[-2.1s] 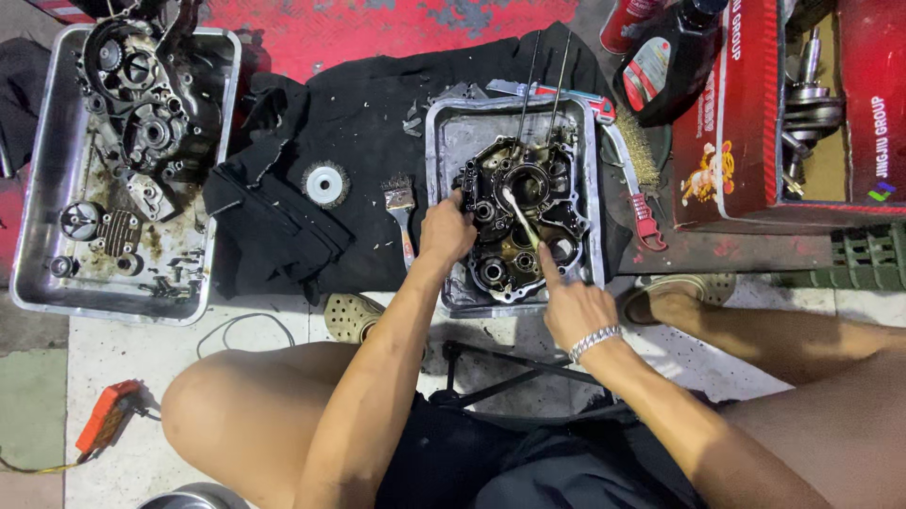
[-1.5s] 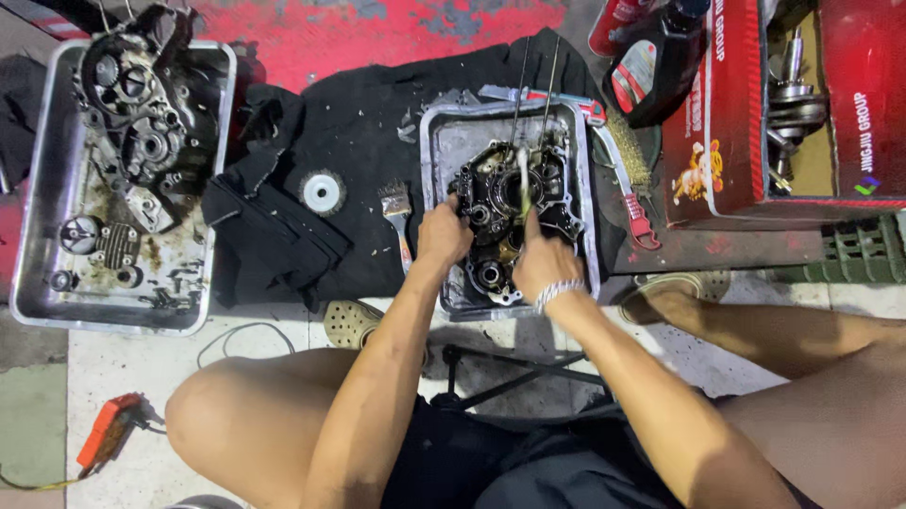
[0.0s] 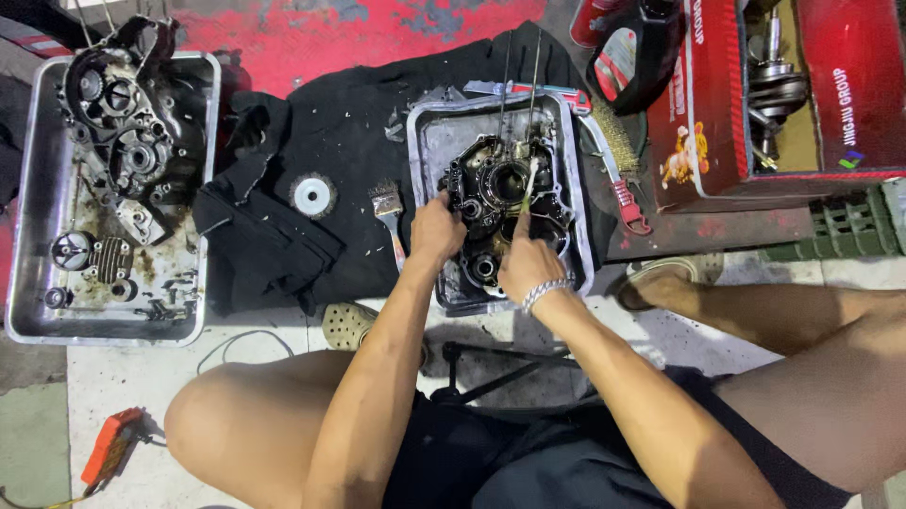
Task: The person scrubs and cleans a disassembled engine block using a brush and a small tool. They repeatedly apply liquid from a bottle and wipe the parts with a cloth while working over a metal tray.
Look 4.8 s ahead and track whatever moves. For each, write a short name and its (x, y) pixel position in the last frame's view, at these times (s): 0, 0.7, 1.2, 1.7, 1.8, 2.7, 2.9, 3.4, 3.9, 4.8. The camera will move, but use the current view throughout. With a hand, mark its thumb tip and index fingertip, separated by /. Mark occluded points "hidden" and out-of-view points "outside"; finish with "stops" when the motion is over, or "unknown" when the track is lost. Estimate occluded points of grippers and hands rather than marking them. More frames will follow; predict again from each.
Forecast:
green and white toothbrush: (527, 201) (504, 223) (512, 225) (507, 227) (515, 235) (501, 216) (502, 213) (488, 205) (473, 231) (471, 209)
right hand: (511, 267)/(540, 211) (513, 278)/(515, 227) (541, 277)/(525, 225) (534, 277)/(519, 228) (538, 285)/(524, 241) (521, 247)/(514, 214) (524, 246)/(517, 208) (516, 238)/(502, 198) (478, 257)/(477, 240) (468, 223)/(468, 219)

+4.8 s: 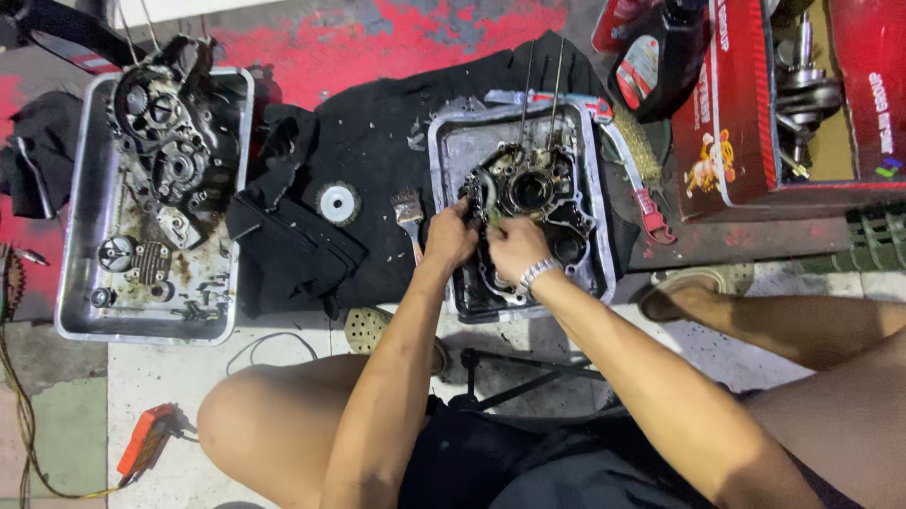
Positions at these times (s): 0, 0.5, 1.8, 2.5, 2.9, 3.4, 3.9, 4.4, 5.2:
green and white toothbrush: (493, 212) hidden (435, 157) (440, 154) (434, 150) (469, 130) (439, 137) (431, 258) (454, 243)
left hand: (474, 220)/(466, 198) (475, 225)/(469, 209) (458, 156)/(445, 159) (459, 150)/(447, 148) (452, 151)/(442, 147) (474, 141)/(470, 136) (459, 135)/(441, 140) (447, 239)/(440, 249) (469, 235)/(457, 240)
right hand: (489, 226)/(489, 222) (473, 187)/(467, 204) (550, 283)/(554, 216) (551, 280)/(553, 211) (547, 282)/(551, 212) (543, 273)/(553, 207) (545, 269)/(556, 204) stops

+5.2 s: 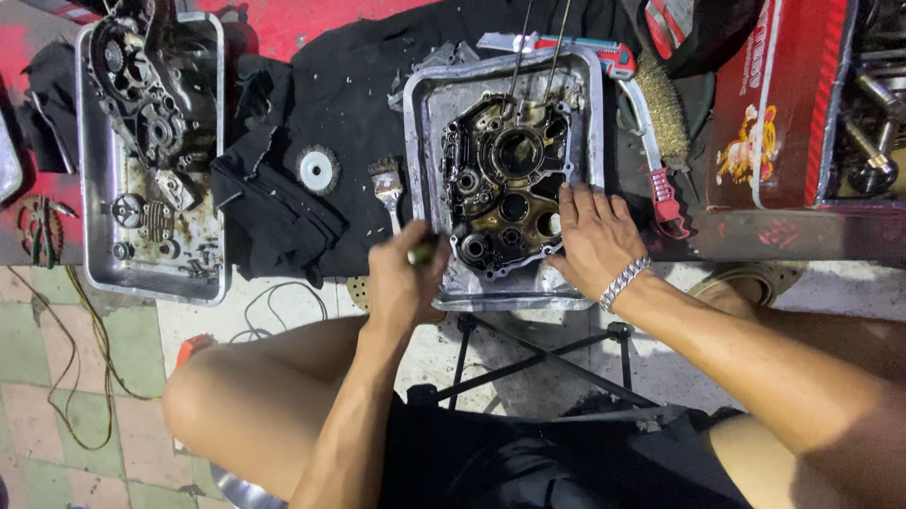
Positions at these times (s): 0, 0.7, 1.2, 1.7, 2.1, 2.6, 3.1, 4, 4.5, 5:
green and white toothbrush: (428, 250) (442, 283) (444, 291) (468, 304) (466, 301) (478, 305) (556, 331) (590, 321) (566, 313) (576, 310)
left hand: (445, 241)/(432, 246) (444, 277)/(448, 291) (445, 292)/(448, 300) (467, 301)/(465, 314) (466, 304)/(460, 316) (493, 291)/(483, 300) (518, 350)/(517, 320) (503, 252)/(502, 244) (509, 252)/(504, 243) (515, 256)/(509, 244)
right hand: (550, 263)/(569, 186) (553, 262)/(571, 183) (553, 267)/(570, 189) (554, 266)/(570, 186) (550, 270)/(567, 192) (552, 274)/(559, 200) (536, 359)/(561, 316) (575, 322)/(579, 314) (563, 316)/(563, 312) (569, 308)/(567, 306)

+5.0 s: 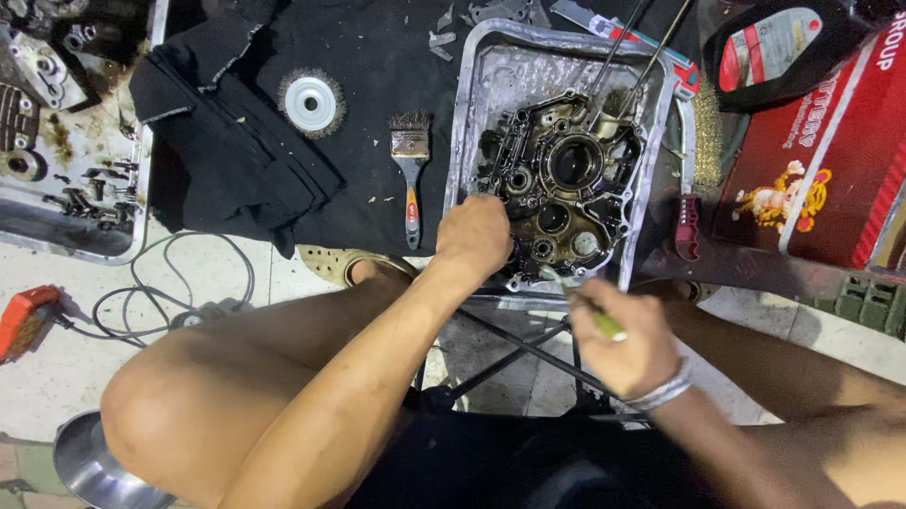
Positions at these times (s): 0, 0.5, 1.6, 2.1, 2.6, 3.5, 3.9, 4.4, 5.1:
green and white toothbrush: (583, 303) (553, 334) (649, 292) (630, 276) (646, 298) (646, 260) (658, 270) (679, 260) (687, 247)
left hand: (496, 233)/(486, 218) (492, 228)/(488, 220) (491, 226)/(488, 213) (495, 222)/(492, 210) (493, 214)/(491, 205) (494, 213)/(490, 204) stops
right hand: (578, 301)/(570, 297) (545, 336)/(547, 324) (630, 306)/(631, 281) (634, 311)/(627, 288) (645, 319)/(633, 291) (650, 307)/(639, 269) (651, 303)/(638, 260) (669, 279)/(665, 249) (672, 264)/(655, 233)

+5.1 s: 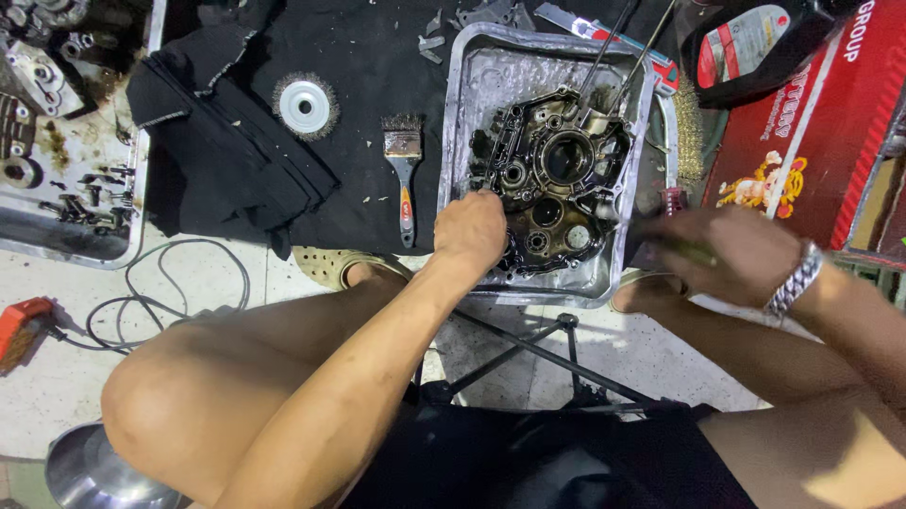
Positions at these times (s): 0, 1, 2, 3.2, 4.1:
green and white toothbrush: (665, 242) (651, 250) (641, 266) (640, 260) (643, 237)
right hand: (652, 258)/(635, 231) (643, 243)/(636, 243) (643, 258)/(629, 258) (632, 266)/(628, 257) (630, 256)/(622, 239)

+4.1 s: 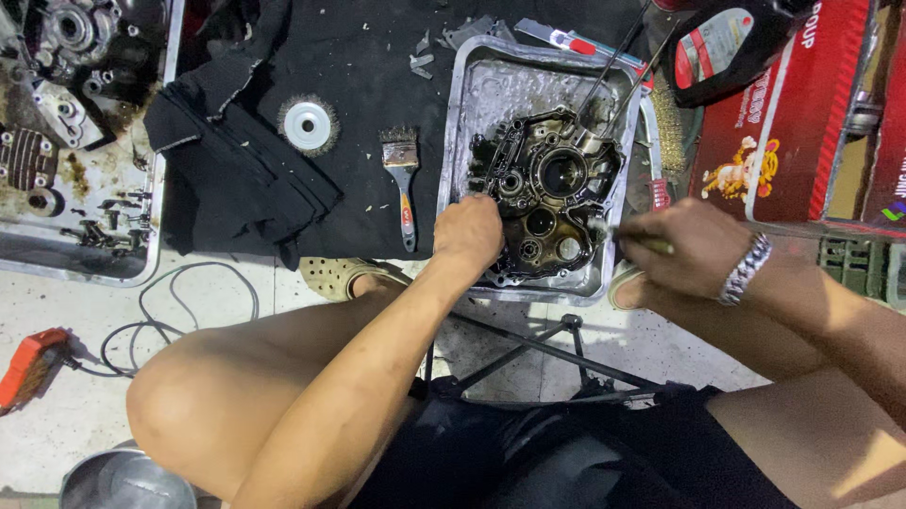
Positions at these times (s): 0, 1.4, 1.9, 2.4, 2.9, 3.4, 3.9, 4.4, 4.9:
green and white toothbrush: (636, 238) (560, 262) (545, 263) (532, 261) (578, 267) (564, 262) (659, 251) (641, 248) (644, 245)
left hand: (484, 217)/(480, 212) (481, 222)/(475, 213) (481, 219)/(477, 211) (482, 219)/(476, 210) (482, 221)/(474, 210) (480, 217)/(473, 208) (488, 207)/(477, 196) (491, 204)/(478, 179) (497, 190)/(465, 162)
right hand: (624, 255)/(617, 241) (555, 273)/(550, 251) (538, 287)/(534, 264) (532, 284)/(527, 263) (569, 284)/(565, 265) (557, 281)/(555, 260) (634, 259)/(652, 239) (614, 269)/(637, 244) (616, 275)/(637, 237)

